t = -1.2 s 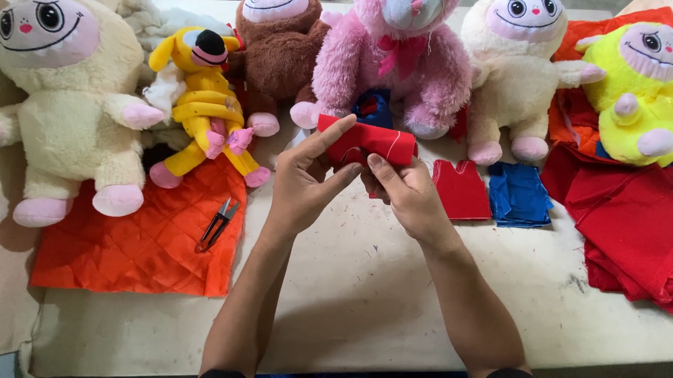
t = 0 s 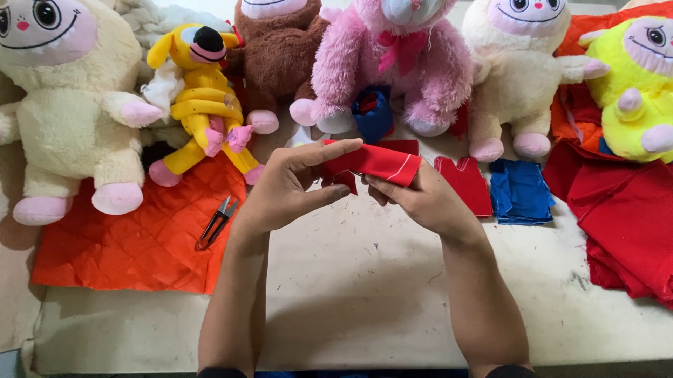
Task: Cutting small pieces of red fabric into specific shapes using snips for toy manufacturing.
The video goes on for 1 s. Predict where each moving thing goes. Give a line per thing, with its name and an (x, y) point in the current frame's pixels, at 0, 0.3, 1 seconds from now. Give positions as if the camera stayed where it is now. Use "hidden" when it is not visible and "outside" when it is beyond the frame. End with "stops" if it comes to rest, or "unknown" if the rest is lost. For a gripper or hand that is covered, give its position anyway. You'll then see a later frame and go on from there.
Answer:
red fabric piece with white stitching: (372, 163) (371, 162) (383, 171)

